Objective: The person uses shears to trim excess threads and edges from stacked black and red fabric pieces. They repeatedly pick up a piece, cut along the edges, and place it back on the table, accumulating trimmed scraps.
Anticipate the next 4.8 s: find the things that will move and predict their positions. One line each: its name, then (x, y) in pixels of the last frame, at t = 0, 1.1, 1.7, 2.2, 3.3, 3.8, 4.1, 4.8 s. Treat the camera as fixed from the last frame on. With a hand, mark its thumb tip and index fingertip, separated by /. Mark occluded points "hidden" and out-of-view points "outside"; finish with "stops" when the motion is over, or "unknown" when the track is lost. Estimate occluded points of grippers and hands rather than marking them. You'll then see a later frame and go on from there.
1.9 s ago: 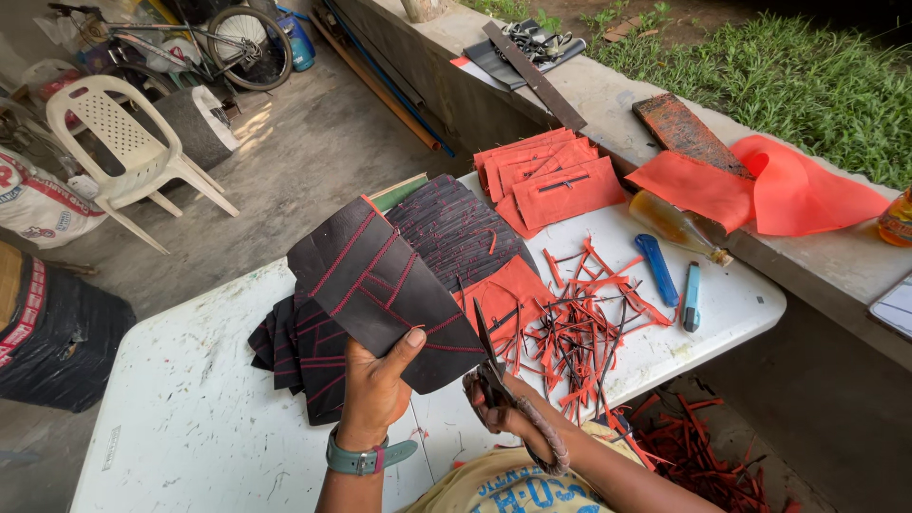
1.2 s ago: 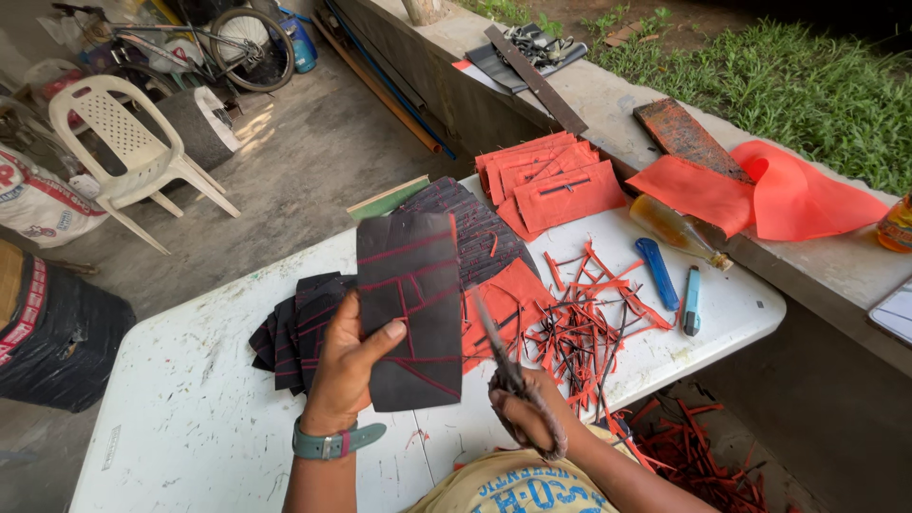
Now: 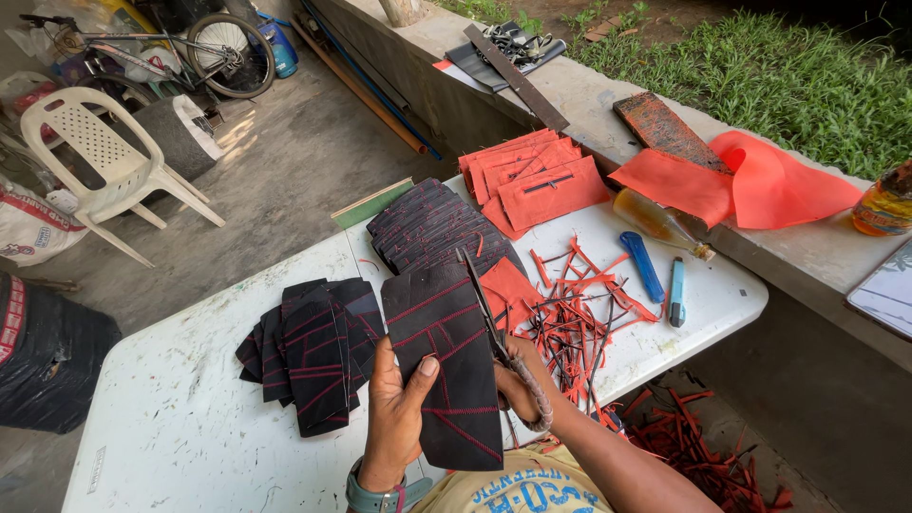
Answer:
large metal shears with wrapped handle: (502, 351) (617, 310) (577, 332) (580, 322) (569, 345) (574, 344) (577, 339) (568, 337)
black red-stitched fabric piece with red lining: (443, 359) (311, 353) (309, 364) stops
black red-stitched fabric piece with red lining: (510, 295) (510, 295) (473, 314) (476, 315) (483, 332) stops
left hand: (435, 357)/(422, 319) (342, 353)/(304, 324) (471, 352)/(457, 316) (501, 381)/(489, 357) (482, 352)/(481, 356) (480, 363)/(478, 368) (488, 375)/(486, 374) (497, 387)/(492, 391)
right hand: (476, 364)/(480, 370) (593, 321)/(594, 334) (560, 345)/(577, 350) (567, 340)/(583, 344) (580, 352)/(594, 332) (591, 329)/(608, 334) (592, 339)/(611, 329) (588, 327)/(594, 326)

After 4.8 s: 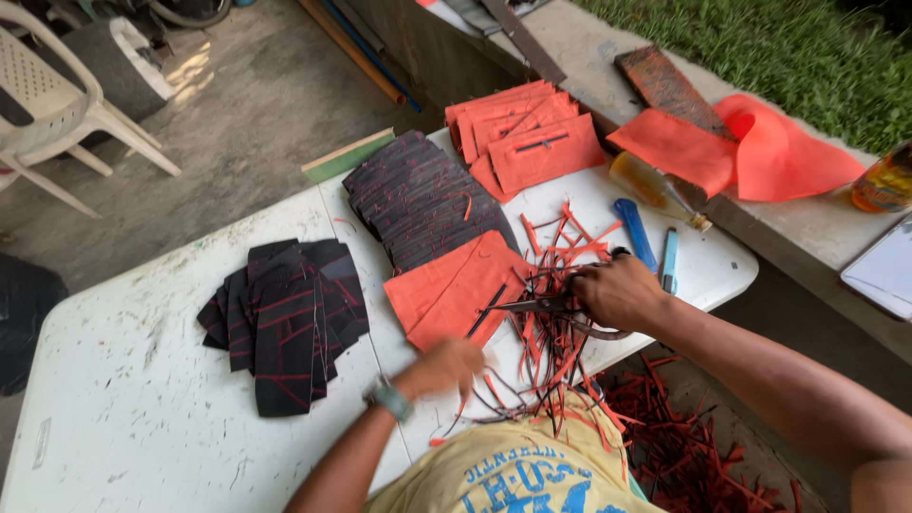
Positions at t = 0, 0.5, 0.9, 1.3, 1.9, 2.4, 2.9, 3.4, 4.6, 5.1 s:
large metal shears with wrapped handle: (561, 304) (617, 293) (568, 329) (550, 271) (476, 331) (466, 332) (470, 334) (484, 335) (508, 337) (492, 356)
black red-stitched fabric piece with red lining: (469, 296) (474, 286) (511, 376) (438, 330) (329, 304) (330, 300) (332, 302) (359, 321) (317, 264) (344, 261)
left hand: (487, 354)/(481, 358) (467, 330)/(462, 318) (488, 435)/(509, 400) (481, 366)/(476, 322) (414, 280)/(402, 254) (405, 284)/(391, 257) (411, 287)/(398, 259) (437, 307)/(430, 283) (383, 323)/(383, 279) (393, 328)/(390, 282)
right hand: (583, 295)/(588, 293) (594, 315)/(604, 304) (542, 384)/(517, 341) (525, 315)/(523, 306) (464, 358)/(465, 341) (454, 357)/(453, 339) (458, 355)/(467, 359) (463, 347)/(468, 347) (489, 356)/(488, 356) (483, 381)/(472, 355)

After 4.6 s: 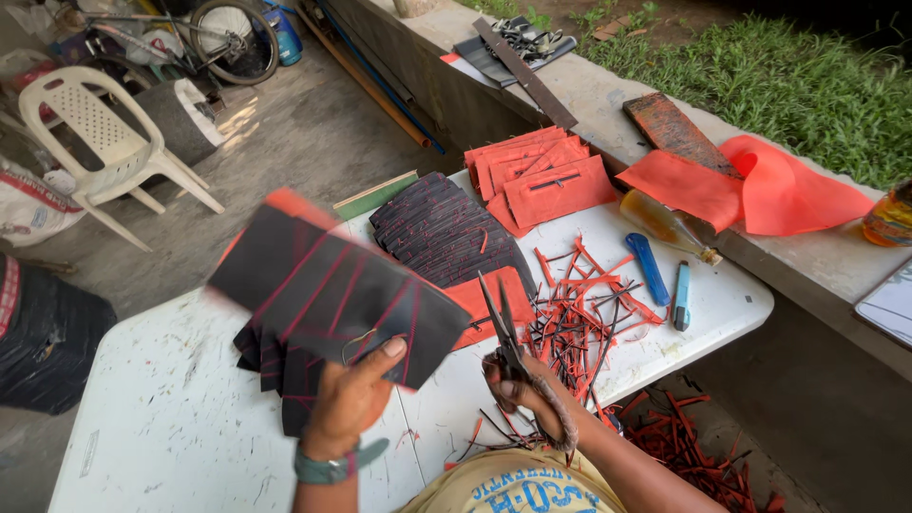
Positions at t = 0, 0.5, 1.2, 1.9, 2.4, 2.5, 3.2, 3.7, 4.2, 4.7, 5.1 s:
large metal shears with wrapped handle: (516, 363) (501, 382) (508, 386) (506, 389) (506, 385) (509, 389) (511, 380) (510, 370) (514, 386) (512, 378) (511, 370)
black red-stitched fabric piece with red lining: (339, 292) (363, 290) (375, 281) (378, 294) (394, 312) (395, 311) (419, 340) (440, 354) (435, 358) (461, 387) (463, 402)
left hand: (397, 347)/(397, 307) (406, 352)/(404, 309) (412, 346)/(413, 296) (407, 327)/(403, 306) (419, 340)/(416, 312) (419, 340)/(417, 312) (442, 364)/(444, 338) (454, 379)/(456, 349) (415, 335)/(409, 301) (440, 359)/(436, 336) (448, 369)/(445, 342)
right hand: (498, 382)/(497, 382) (492, 407)/(482, 382) (496, 403)/(498, 406) (492, 403)/(493, 399) (496, 402)/(493, 392) (497, 403)/(500, 404) (491, 402)/(481, 382) (488, 394)/(479, 383) (481, 408)/(481, 398) (483, 407)/(480, 399) (487, 390)/(485, 389)

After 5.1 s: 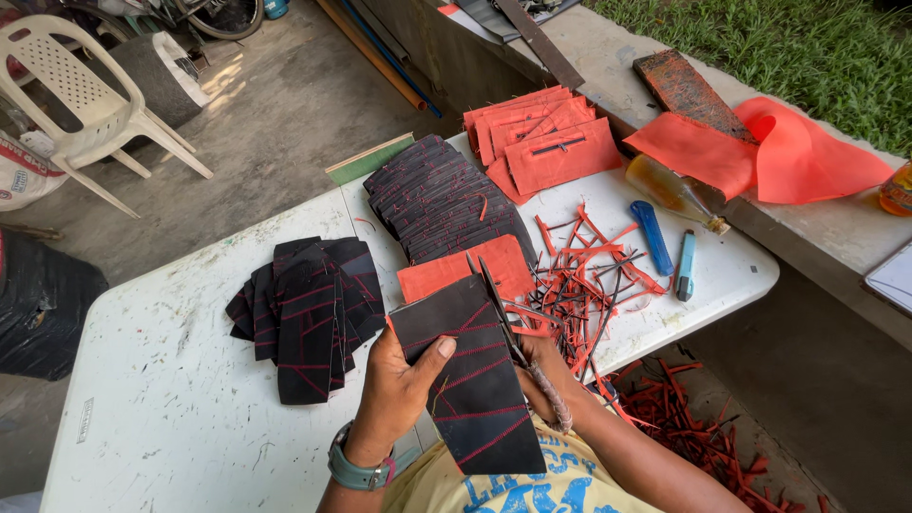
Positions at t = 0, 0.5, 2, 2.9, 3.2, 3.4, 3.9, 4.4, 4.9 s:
large metal shears with wrapped handle: (513, 342) (514, 343) (493, 335) (493, 334) (495, 332) (500, 312) (497, 315) (500, 320) (505, 355)
black red-stitched fabric piece with red lining: (466, 375) (463, 375) (364, 300) (371, 292) (375, 300) (381, 303) (378, 302) (383, 302) (339, 244)
left hand: (450, 341)/(448, 313) (447, 341)/(443, 309) (431, 286)/(415, 257) (430, 284)/(414, 262) (443, 296)/(436, 275) (450, 300)/(439, 276) (446, 298)/(434, 271) (447, 301)/(439, 280) (383, 298)/(375, 252)
right hand: (489, 362)/(486, 361) (492, 366)/(496, 369) (479, 358)/(476, 337) (477, 354)/(482, 359) (480, 360)/(473, 348) (481, 343)/(482, 334) (483, 344)/(486, 338) (476, 334)/(486, 350) (495, 381)/(481, 367)

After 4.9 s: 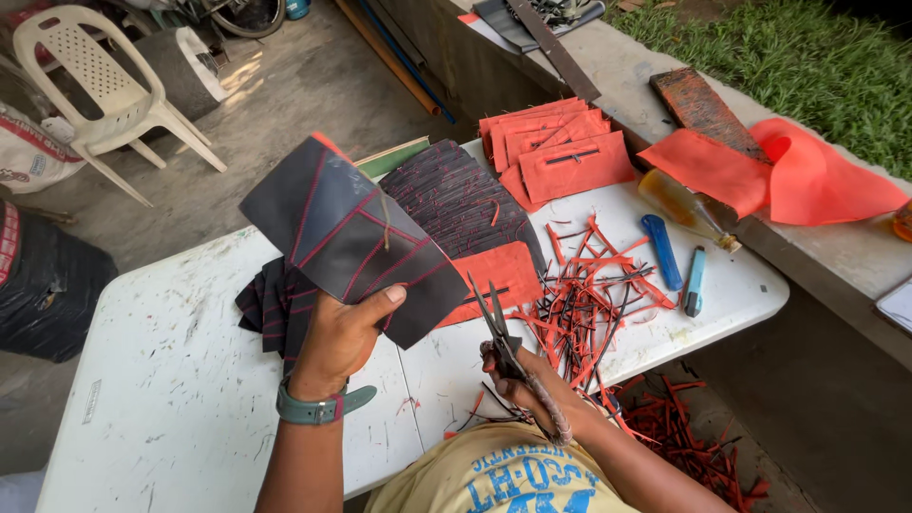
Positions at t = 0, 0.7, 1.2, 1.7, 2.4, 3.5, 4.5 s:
large metal shears with wrapped handle: (510, 359) (505, 359) (508, 362) (505, 361) (501, 362) (498, 355) (504, 333)
black red-stitched fabric piece with red lining: (355, 242) (381, 263) (386, 265) (397, 281) (397, 276) (411, 312) (439, 340)
left hand: (395, 297)/(388, 252) (421, 312)/(417, 267) (421, 314)/(417, 266) (430, 326)/(423, 277) (413, 310)/(406, 273) (412, 314)/(396, 264) (446, 337)/(428, 286)
right hand: (499, 385)/(486, 370) (498, 384)/(498, 377) (503, 391)/(495, 382) (494, 387)/(493, 379) (495, 390)/(493, 388) (490, 381)/(482, 374) (484, 345)/(492, 355)

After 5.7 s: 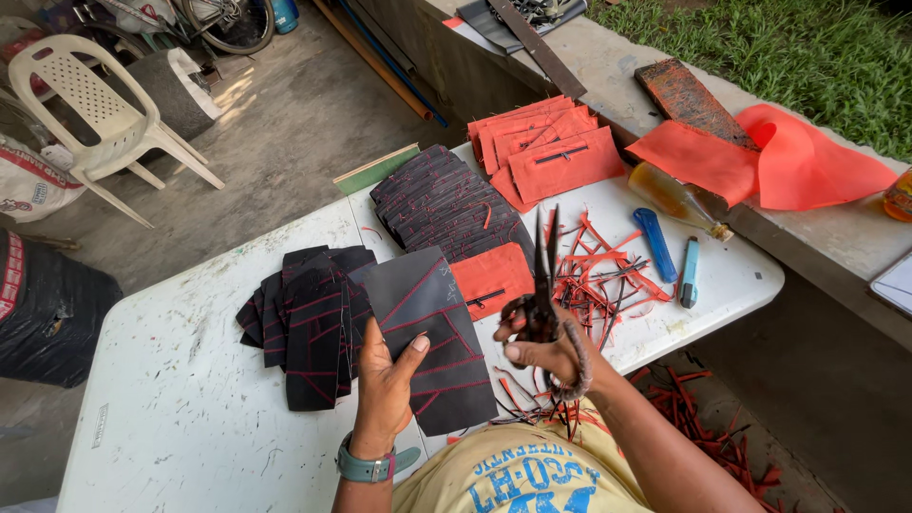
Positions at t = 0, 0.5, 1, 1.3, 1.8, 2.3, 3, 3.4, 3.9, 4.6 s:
large metal shears with wrapped handle: (546, 306) (586, 291) (585, 299) (583, 307) (588, 316) (612, 318) (622, 354) (624, 348) (618, 349) (626, 347)
black red-stitched fabric piece with red lining: (430, 339) (487, 384) (307, 334) stops
black fabric piece with red zippered lining: (490, 281) (490, 281) (490, 281) (490, 281) (490, 281) (440, 268) (481, 303) (495, 295) (501, 304) (492, 301)
left hand: (426, 339)/(410, 303) (472, 377)/(459, 327) (287, 337)/(258, 316) (288, 389)/(286, 381) (397, 379)/(396, 366) (434, 283)/(421, 253) (502, 381)/(498, 381) (512, 354)/(513, 353) (507, 346)/(504, 348) (493, 377)/(489, 381)
right hand: (511, 350)/(517, 324) (545, 318)/(554, 318) (550, 323)/(560, 321) (549, 334)/(560, 332) (563, 339)/(574, 338) (588, 339)/(603, 336) (627, 359)/(647, 354) (637, 356)/(658, 355) (627, 361)/(645, 339) (646, 342)/(661, 341)

